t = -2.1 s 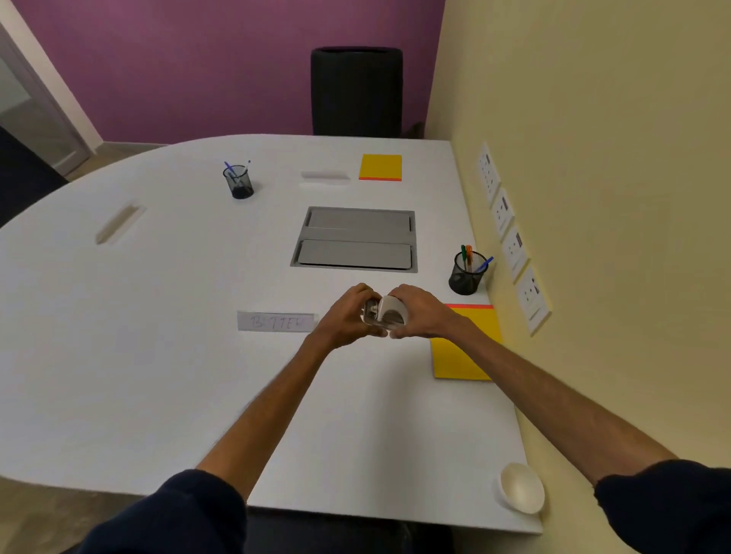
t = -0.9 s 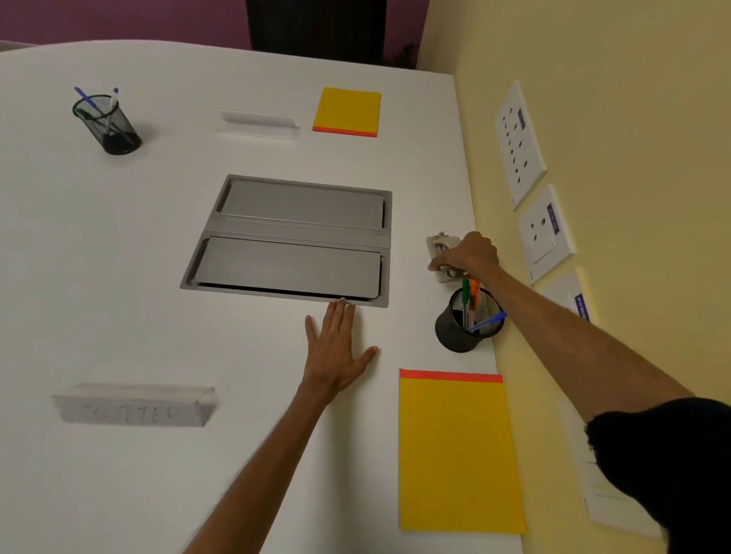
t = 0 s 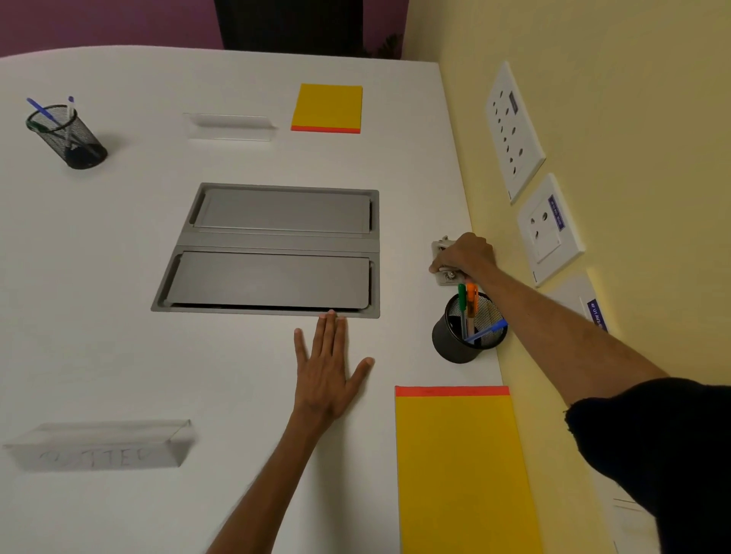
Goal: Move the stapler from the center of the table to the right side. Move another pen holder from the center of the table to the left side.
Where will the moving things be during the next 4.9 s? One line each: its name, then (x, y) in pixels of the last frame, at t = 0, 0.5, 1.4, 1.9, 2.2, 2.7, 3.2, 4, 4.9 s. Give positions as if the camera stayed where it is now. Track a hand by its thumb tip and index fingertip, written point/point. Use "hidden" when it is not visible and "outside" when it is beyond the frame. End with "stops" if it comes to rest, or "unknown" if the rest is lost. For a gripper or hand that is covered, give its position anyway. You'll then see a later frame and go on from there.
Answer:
left hand: (368, 358)/(338, 318) (350, 378)/(319, 334) outside unknown
right hand: (429, 268)/(455, 256) (423, 257)/(474, 234) (108, 530)/(194, 440) unknown

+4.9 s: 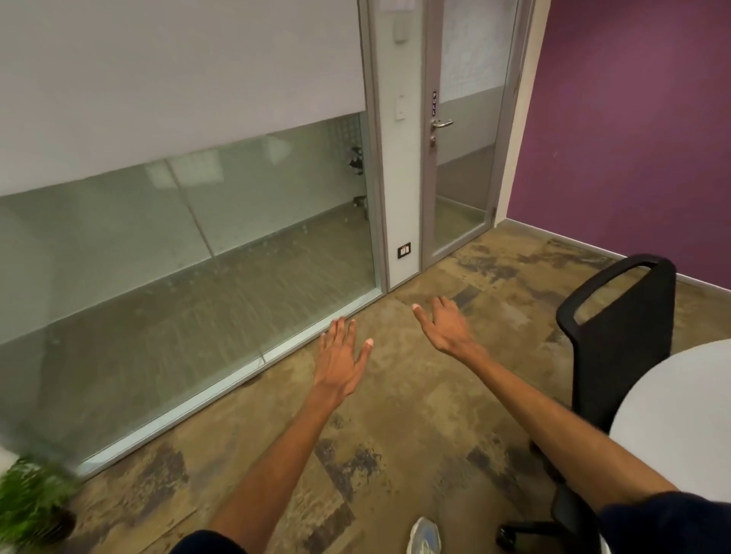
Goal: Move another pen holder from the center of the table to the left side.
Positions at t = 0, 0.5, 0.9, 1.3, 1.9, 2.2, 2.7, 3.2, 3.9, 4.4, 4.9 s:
left hand: (368, 339)/(350, 317) (409, 240)/(395, 230) (443, 213)/(434, 207) (475, 187)/(471, 179) (572, 178)/(570, 171) (626, 174)/(626, 169) outside outside outside outside outside
right hand: (417, 306)/(429, 304) (454, 229)/(467, 226) (483, 208)/(499, 209) (511, 185)/(526, 186) (607, 184)/(630, 186) (663, 184)/(688, 188) outside outside outside outside outside

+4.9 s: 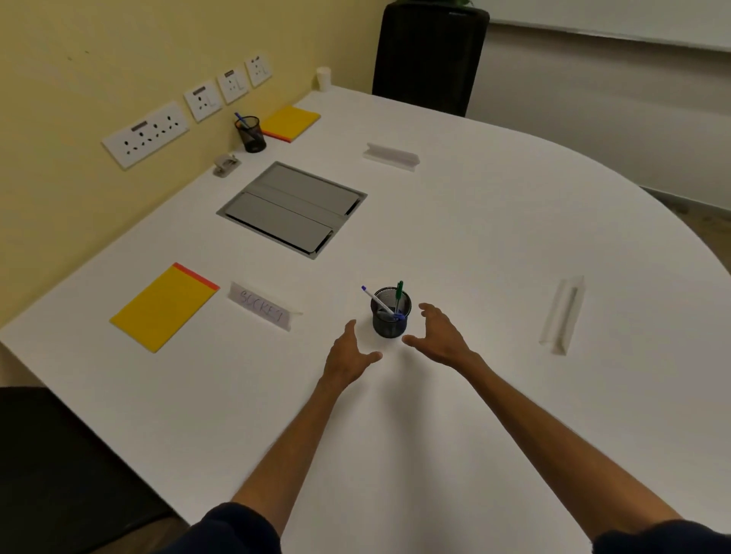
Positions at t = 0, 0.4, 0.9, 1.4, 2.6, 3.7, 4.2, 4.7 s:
black mesh pen holder with white, green and blue pens: (391, 313) (390, 311) (393, 309) (358, 336) outside outside outside outside
left hand: (383, 355)/(352, 321) (388, 344)/(373, 305) (402, 333)/(377, 304) (375, 365)/(333, 337) outside outside outside outside
right hand: (403, 339)/(423, 306) (396, 328)/(406, 299) (396, 333)/(410, 299) (358, 367)/(377, 311) outside outside outside outside

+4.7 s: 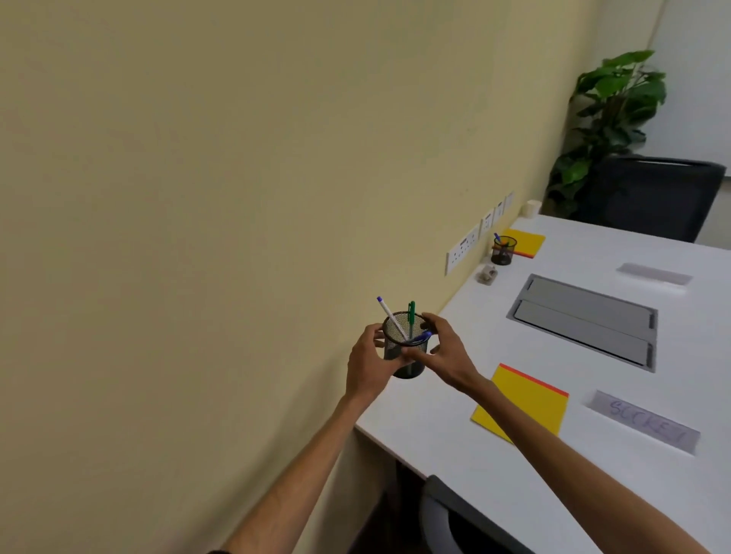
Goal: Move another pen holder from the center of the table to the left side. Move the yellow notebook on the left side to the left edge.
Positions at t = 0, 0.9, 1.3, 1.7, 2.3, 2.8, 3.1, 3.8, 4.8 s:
black mesh pen holder with white, green and blue pens: (407, 343) (473, 311) (477, 297) (476, 292) stops
yellow notebook with red binding: (525, 403) (525, 403) (525, 403) (525, 403) (525, 403) (525, 403) (525, 403) (516, 407) (441, 352)
left hand: (416, 354)/(389, 329) (471, 322)/(461, 302) (477, 306)/(468, 290) (476, 300)/(467, 284) (468, 299)/(458, 287) (469, 346)/(477, 337) (476, 388)/(474, 380) (486, 406)/(479, 391) (440, 374)/(422, 341)
right hand: (404, 349)/(422, 315) (466, 319)/(488, 299) (475, 305)/(496, 291) (475, 301)/(488, 287) (485, 309)/(499, 300) (533, 360)/(533, 350) (549, 413)/(557, 405) (530, 427)/(553, 430) (453, 369)/(468, 368)

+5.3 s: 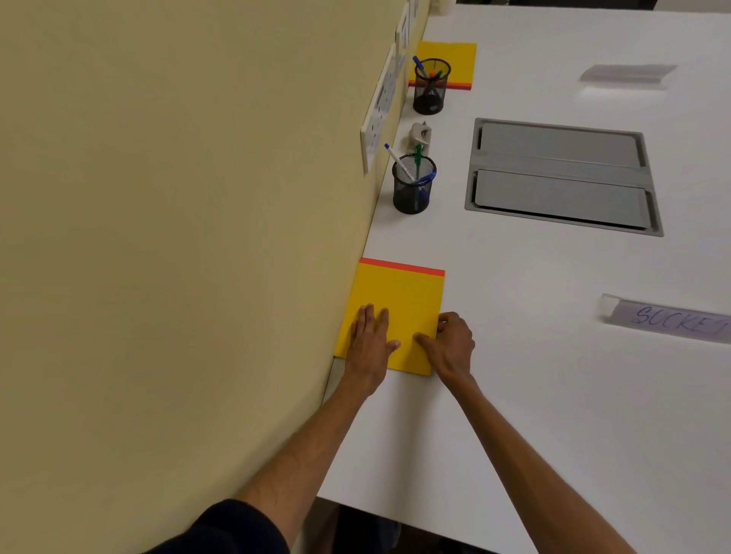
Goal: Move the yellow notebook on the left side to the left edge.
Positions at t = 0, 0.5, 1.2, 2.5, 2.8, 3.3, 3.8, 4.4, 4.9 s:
left hand: (397, 336)/(382, 305) (396, 337)/(380, 307) (418, 316)/(395, 282) outside outside unknown
right hand: (416, 334)/(437, 324) (419, 335)/(433, 312) (452, 308)/(472, 280) outside outside unknown

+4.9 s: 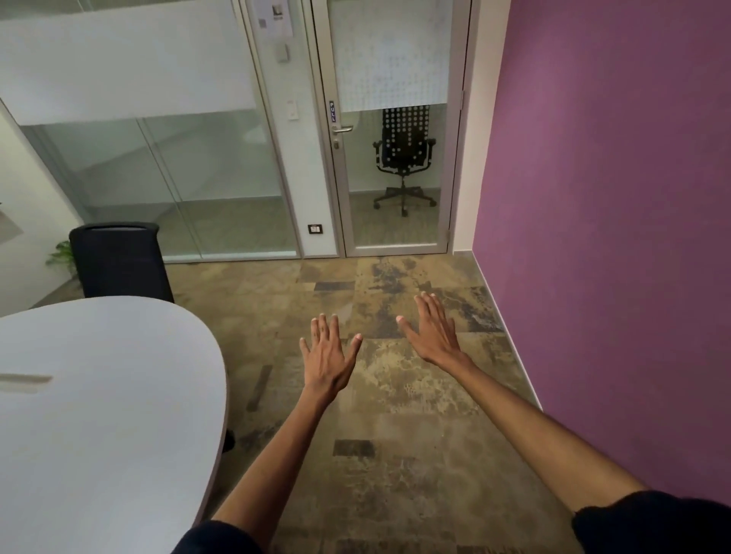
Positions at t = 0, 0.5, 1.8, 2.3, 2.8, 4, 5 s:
left hand: (358, 335)/(330, 315) (311, 270)/(293, 259) (234, 193)/(219, 193) (198, 187)/(183, 186) (160, 177)/(146, 181) (12, 205)/outside outside
right hand: (400, 318)/(419, 296) (337, 261)/(350, 244) (246, 184)/(254, 182) (211, 181)/(217, 179) (168, 170)/(172, 170) (21, 200)/(19, 201) outside

